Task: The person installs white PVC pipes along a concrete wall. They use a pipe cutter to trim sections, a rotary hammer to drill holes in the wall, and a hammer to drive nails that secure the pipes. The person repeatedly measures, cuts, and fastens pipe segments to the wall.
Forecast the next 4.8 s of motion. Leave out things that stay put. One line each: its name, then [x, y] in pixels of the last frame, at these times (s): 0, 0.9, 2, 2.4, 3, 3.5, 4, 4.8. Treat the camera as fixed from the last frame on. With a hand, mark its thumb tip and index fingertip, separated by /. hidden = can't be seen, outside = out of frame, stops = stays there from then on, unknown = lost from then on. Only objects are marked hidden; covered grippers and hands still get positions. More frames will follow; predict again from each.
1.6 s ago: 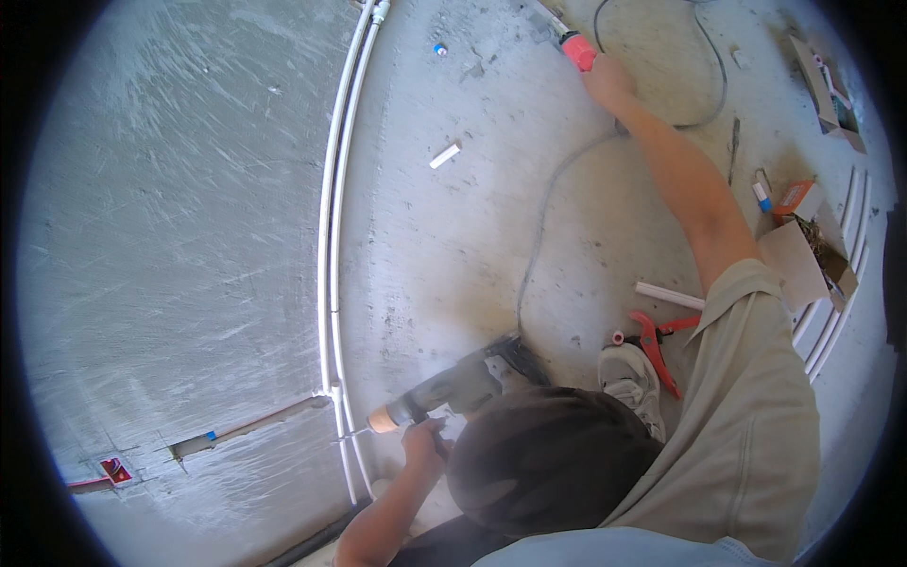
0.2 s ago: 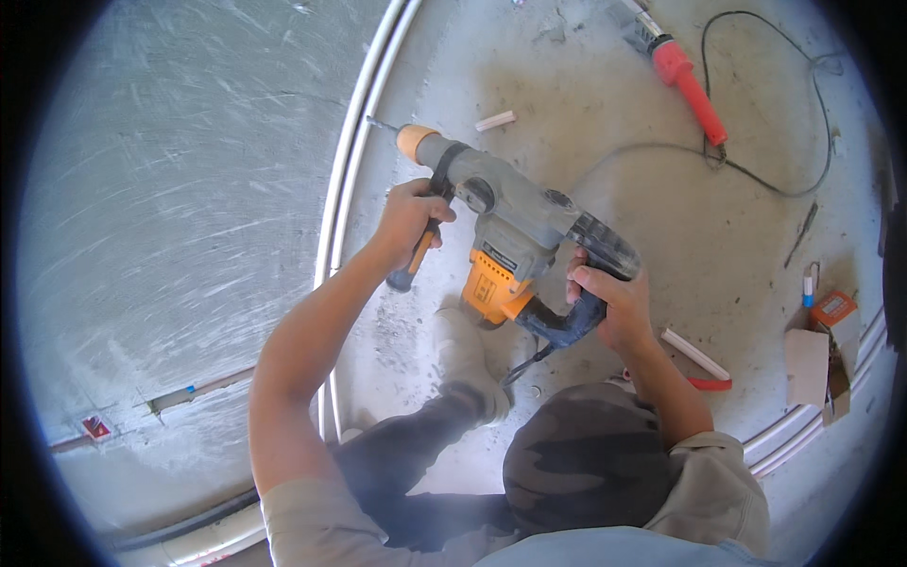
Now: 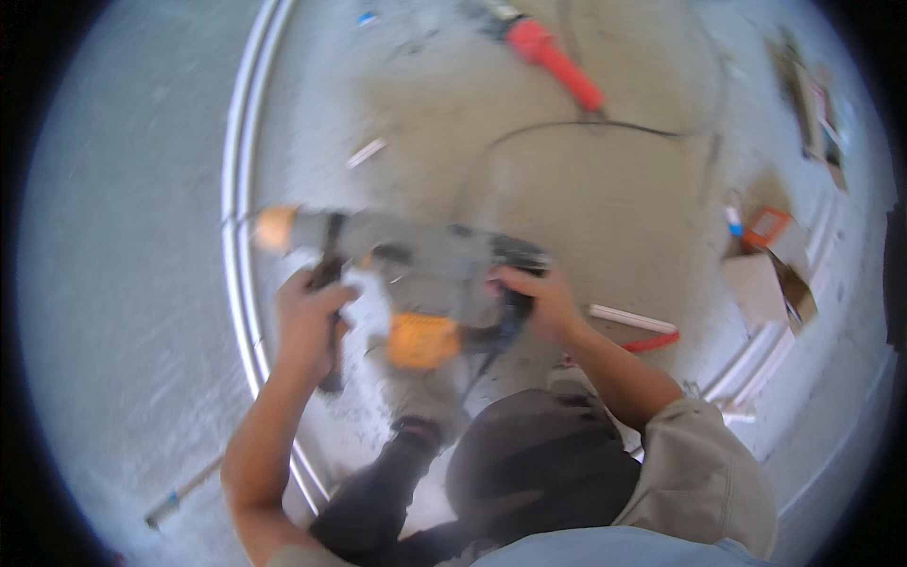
grey and orange rotary hammer: [418, 269] [398, 267] [388, 311] [376, 310] [388, 376] [404, 302] [378, 289] [395, 285]
twist drill bit: [710, 167] [710, 167] [320, 314] [242, 400] hidden hidden [191, 300] [245, 342]
steel chisel bit: [238, 218] [121, 382] [705, 273] stops
left hand: [344, 292]/[337, 280] [303, 307]/[292, 250] [412, 317]/[372, 254] [391, 305]/[344, 250] [402, 299]/[371, 267] [370, 297]/[344, 257] [356, 304]/[353, 296] [394, 326]/[378, 310]
right hand: [496, 268]/[495, 269] [172, 338]/[196, 320] [482, 218]/[480, 189] [275, 322]/[275, 294] [219, 367]/[218, 345] [235, 349]/[244, 322] [395, 284]/[441, 265] [414, 272]/[443, 271]

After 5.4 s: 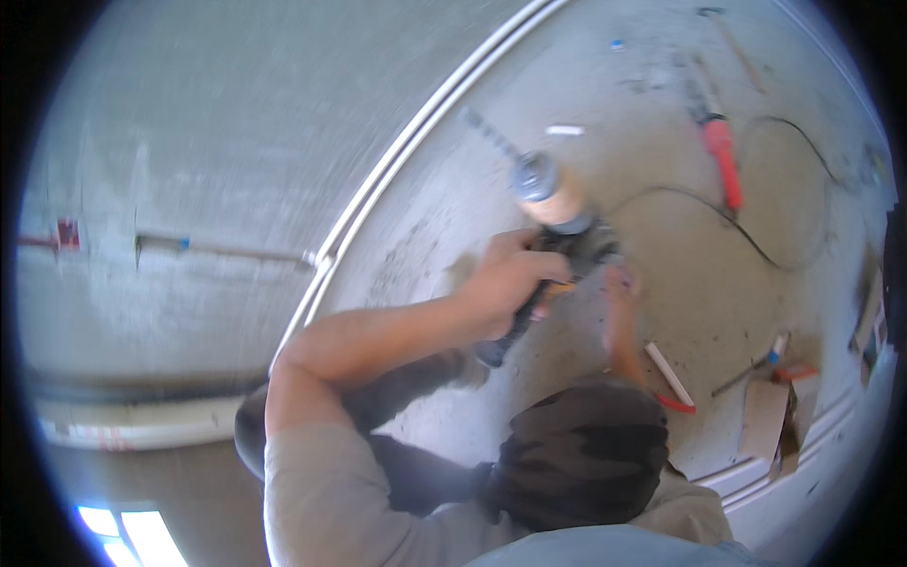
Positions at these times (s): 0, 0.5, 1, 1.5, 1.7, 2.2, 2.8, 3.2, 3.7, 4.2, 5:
grey and orange rotary hammer: [574, 241] [602, 234] [579, 206] [568, 194] [562, 189] [558, 184] [570, 174] [565, 175] [558, 166] [556, 153] [551, 151]
twist drill bit: [492, 135] [492, 101] [509, 80] [508, 74] [508, 76] [512, 77] [521, 75] [506, 69] stops
long white PVC pipe: [404, 137] [404, 137] [404, 137] [404, 137] [404, 137] [404, 137] [492, 77] [471, 63] [474, 68] [474, 68] [464, 76]
left hand: [567, 273]/[562, 264] [551, 209]/[546, 207] [531, 165]/[524, 166] [519, 153]/[513, 155] [514, 152]/[508, 154] [508, 146]/[503, 148] [470, 110]/[460, 98] [425, 100]/[445, 73] [440, 101]/[447, 92] [442, 100]/[447, 93] [439, 109]/[451, 87]
right hand: [617, 270]/[611, 266] [672, 312]/[660, 295] [626, 252]/[623, 244] [616, 236]/[612, 229] [612, 232]/[607, 225] [604, 224]/[602, 217] [609, 215]/[606, 210] [604, 218]/[603, 220] [599, 212]/[596, 218] [595, 198]/[589, 204] [592, 193]/[585, 203]

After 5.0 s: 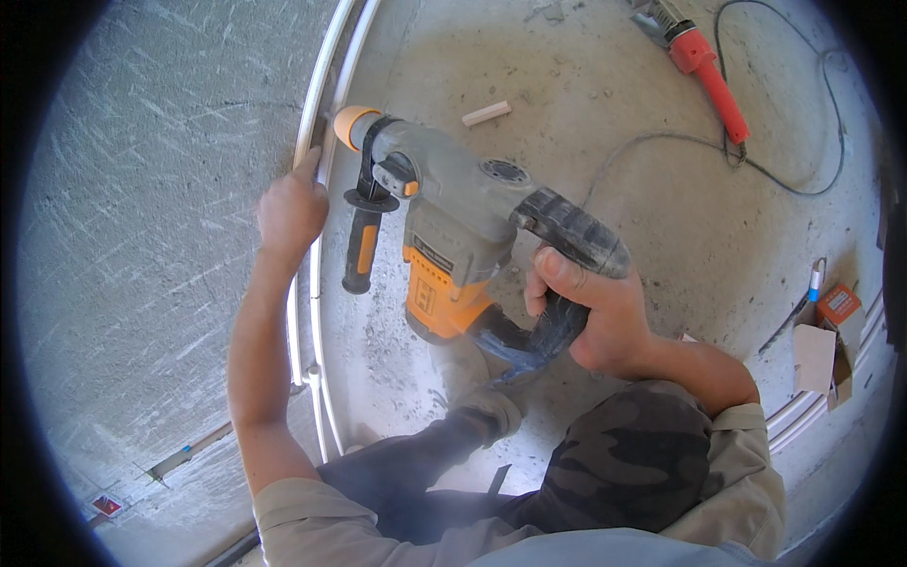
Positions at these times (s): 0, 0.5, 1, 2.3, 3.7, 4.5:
grey and orange rotary hammer: [456, 213] [450, 209] [444, 216] [646, 241] [638, 239] [643, 245]
wooden-handled hammer: outside outside outside outside outside [441, 352]
twist drill bit: [327, 118] hidden hidden [542, 85] hidden hidden
long white PVC pipe: [303, 142] [338, 202] stops
left hand: [311, 182]/[311, 144] [343, 167]/[341, 160] [341, 177]/[332, 156] [594, 166]/[562, 164] [616, 171]/[585, 184] [394, 403]/[390, 364]
right hand: [545, 257]/[540, 262] [530, 257]/[529, 267] [514, 266]/[514, 276] [725, 41]/[734, 37] [676, 11]/outside [503, 367]/[500, 340]

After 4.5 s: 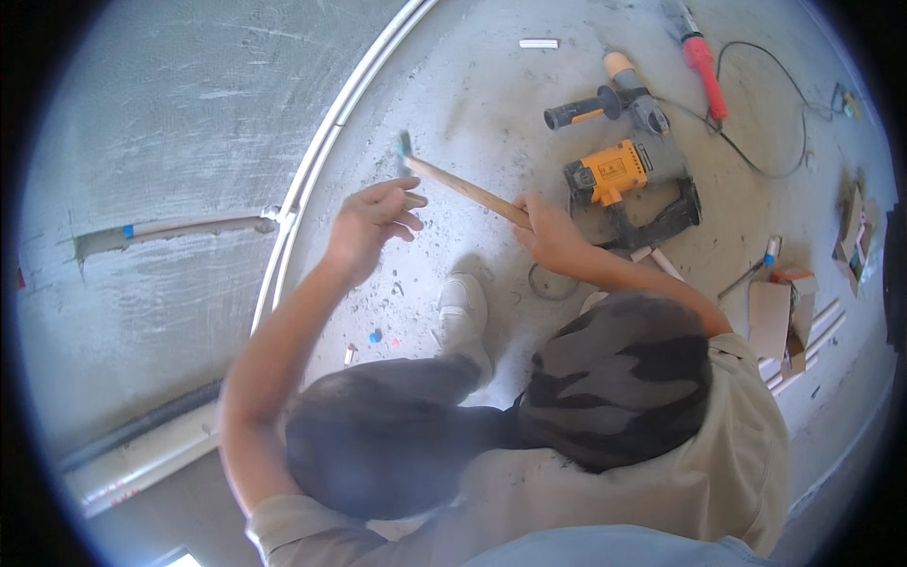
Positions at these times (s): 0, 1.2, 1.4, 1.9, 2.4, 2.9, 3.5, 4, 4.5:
wooden-handled hammer: [461, 186] [492, 194] [481, 187] [487, 161] [476, 77] [465, 100] [462, 97] [479, 84] [487, 44]
long white PVC pipe: [333, 111] [333, 111] [333, 111] [333, 111] [333, 111] outside [331, 34] [354, 22] [356, 28]
left hand: [409, 203]/[412, 178] [446, 215]/[444, 210] [442, 219]/[442, 215] [491, 222]/[503, 214] [426, 102]/[434, 92] [380, 28]/[394, 21] outside outside outside
right hand: [510, 220]/[513, 195] [453, 210]/[461, 202] [474, 202]/[482, 188] [497, 179]/[507, 177] [467, 83]/[466, 98] [448, 125]/[447, 133] [438, 124]/[440, 126] [450, 108]/[454, 108] [459, 68]/[461, 71]

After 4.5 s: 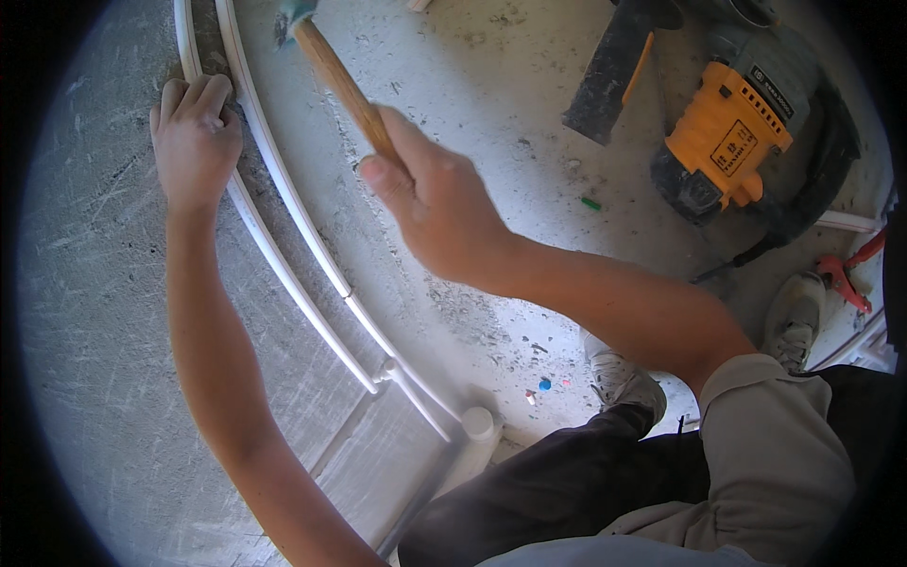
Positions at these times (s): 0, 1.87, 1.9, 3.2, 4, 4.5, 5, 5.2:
wooden-handled hammer: [354, 102] [325, 137] [324, 137] [506, 242] [585, 297] stops
metal hook nail: hidden hidden hidden hidden hidden hidden [494, 261] [486, 296]
long white PVC pipe: [244, 206] [242, 217] [240, 219] [282, 286] stops
left hand: [214, 111]/[223, 89] [216, 101]/[211, 37] [213, 106]/[209, 39] [243, 123]/[221, 87] [259, 138]/[235, 105] [297, 163]/[283, 135] [471, 293]/[493, 246] [456, 307]/[464, 293]
right hand: [370, 169]/[380, 151] [319, 217]/[331, 167] [320, 221]/[331, 171] [566, 296]/[560, 261] unknown

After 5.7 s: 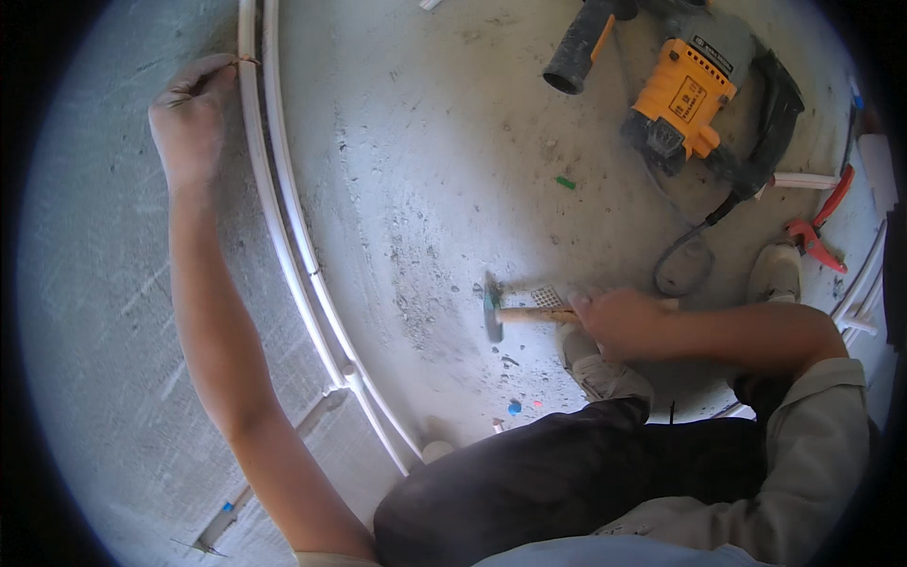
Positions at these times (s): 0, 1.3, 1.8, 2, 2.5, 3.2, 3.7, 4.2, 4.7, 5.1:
wooden-handled hammer: [553, 315] [317, 173] [313, 171] [315, 169] [351, 93] [312, 101] [352, 100] [337, 98] [343, 101] [315, 101]
metal hook nail: [247, 61] [240, 47] [241, 43] [243, 44] [260, 43] [256, 43] stops
long white PVC pipe: [259, 163] [246, 105] [248, 116] [255, 125] [260, 107] [256, 121] [247, 72] stops
left hand: [227, 68]/[229, 54] [230, 39]/[234, 32] [231, 38]/[235, 30] [233, 39]/[238, 29] [251, 35]/[249, 30] [248, 36]/[246, 35] [256, 130]/[236, 93] stops
right hand: [587, 330]/[579, 308] [352, 184]/[342, 211] [350, 189]/[330, 213] [350, 204]/[341, 218] [327, 157]/[339, 151] [311, 165]/[326, 168] stops

